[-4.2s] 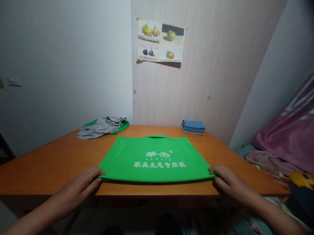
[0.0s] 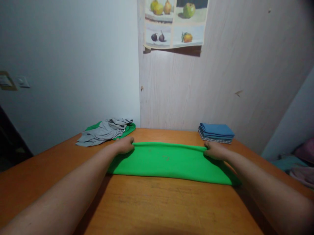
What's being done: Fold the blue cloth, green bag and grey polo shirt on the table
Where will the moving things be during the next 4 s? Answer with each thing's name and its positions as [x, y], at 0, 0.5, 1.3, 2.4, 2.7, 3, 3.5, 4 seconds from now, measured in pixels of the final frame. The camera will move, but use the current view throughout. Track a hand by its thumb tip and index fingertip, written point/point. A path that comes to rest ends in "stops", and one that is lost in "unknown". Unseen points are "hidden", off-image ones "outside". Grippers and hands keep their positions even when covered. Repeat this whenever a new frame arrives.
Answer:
green fabric bag: [170, 161] [175, 154] [178, 184] [177, 183] [176, 183] [168, 179] stops
left hand: [132, 147]/[132, 147] [119, 155]/[122, 154] [120, 195]/[115, 196] [150, 198]/[153, 199] [162, 202]/[155, 201] [198, 212]/[194, 183] [195, 208]/[195, 188] [195, 209]/[195, 188]
right hand: [208, 153]/[206, 151] [227, 159]/[228, 158] unknown

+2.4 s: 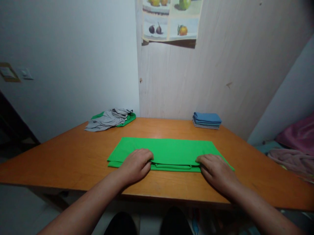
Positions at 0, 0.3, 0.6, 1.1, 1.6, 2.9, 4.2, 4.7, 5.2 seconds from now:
green fabric bag: [170, 154] [169, 154] [163, 152] [163, 152] [164, 153] [168, 151] [171, 156] stops
left hand: [149, 163]/[152, 164] [158, 164]/[153, 164] [183, 170]/[183, 154] [182, 169]/[184, 158] [181, 169]/[184, 158] [180, 169]/[184, 162] [150, 159]/[151, 159] [148, 166]/[149, 167] [148, 166]/[149, 167]
right hand: [203, 167]/[198, 166] [203, 167]/[199, 167] [205, 166]/[200, 166] [226, 166]/[219, 163] [238, 170]/[234, 171] [185, 146]/[182, 145] [168, 156]/[173, 144] [169, 155]/[173, 144] [152, 155]/[158, 145]

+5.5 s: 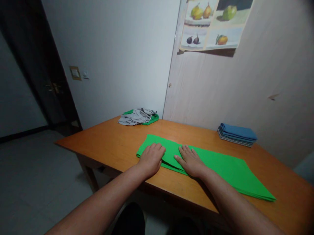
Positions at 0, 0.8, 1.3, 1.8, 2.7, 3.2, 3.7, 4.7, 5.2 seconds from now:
green fabric bag: [194, 163] [197, 165] [197, 164] [196, 165] [192, 162] [187, 161] [185, 159] [184, 156] [180, 158]
left hand: [159, 158]/[163, 156] [156, 139]/[155, 141] [155, 143]/[150, 140] [151, 138]/[149, 138] [171, 144]/[167, 138] [185, 155]/[179, 147] [195, 163]/[191, 151] [196, 169]/[190, 152] [195, 170]/[191, 152]

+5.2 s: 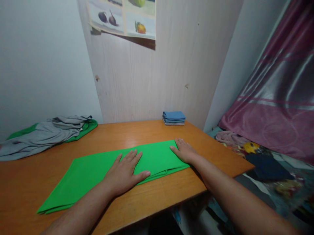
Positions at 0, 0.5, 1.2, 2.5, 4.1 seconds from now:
green fabric bag: [132, 166] [135, 166] [138, 165] [148, 166] [161, 160]
left hand: [148, 174]/[142, 154] [149, 175]/[142, 155] [149, 176]/[143, 154] [82, 176]/[67, 182] [138, 161]/[136, 158]
right hand: [170, 147]/[176, 140] [163, 148]/[169, 139] [140, 155]/[146, 144] [127, 166]/[134, 153] [149, 139]/[143, 138]

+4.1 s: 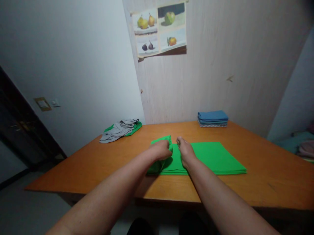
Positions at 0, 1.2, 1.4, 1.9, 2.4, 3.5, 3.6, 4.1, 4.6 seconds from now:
green fabric bag: [191, 158] [193, 159] [194, 159] [192, 159] [187, 158] [189, 158] [189, 158] [178, 158] [177, 159]
left hand: [169, 154]/[168, 152] [175, 158]/[172, 147] [177, 164]/[174, 149] [181, 163]/[178, 149] [180, 163]/[177, 147] [182, 169]/[179, 151] stops
right hand: [180, 138]/[175, 136] [181, 137]/[176, 137] [181, 137]/[176, 137] [182, 137]/[176, 137] [181, 137]/[178, 138] [219, 150]/[221, 151] [216, 150]/[215, 150] [190, 157]/[187, 150] [182, 159]/[181, 157]

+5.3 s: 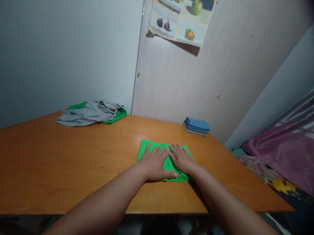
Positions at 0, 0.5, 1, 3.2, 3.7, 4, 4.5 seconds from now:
green fabric bag: [167, 161] [167, 161] [167, 161] [171, 170] [171, 170] [156, 172] [154, 173]
left hand: [179, 176]/[172, 152] [177, 176]/[171, 152] [176, 177]/[169, 146] [177, 184]/[170, 158] unknown
right hand: [169, 154]/[169, 146] [168, 154]/[169, 146] [164, 156]/[165, 146] [191, 160]/[190, 162] [188, 162]/[186, 154] [170, 186]/[162, 173] [167, 182]/[159, 171]

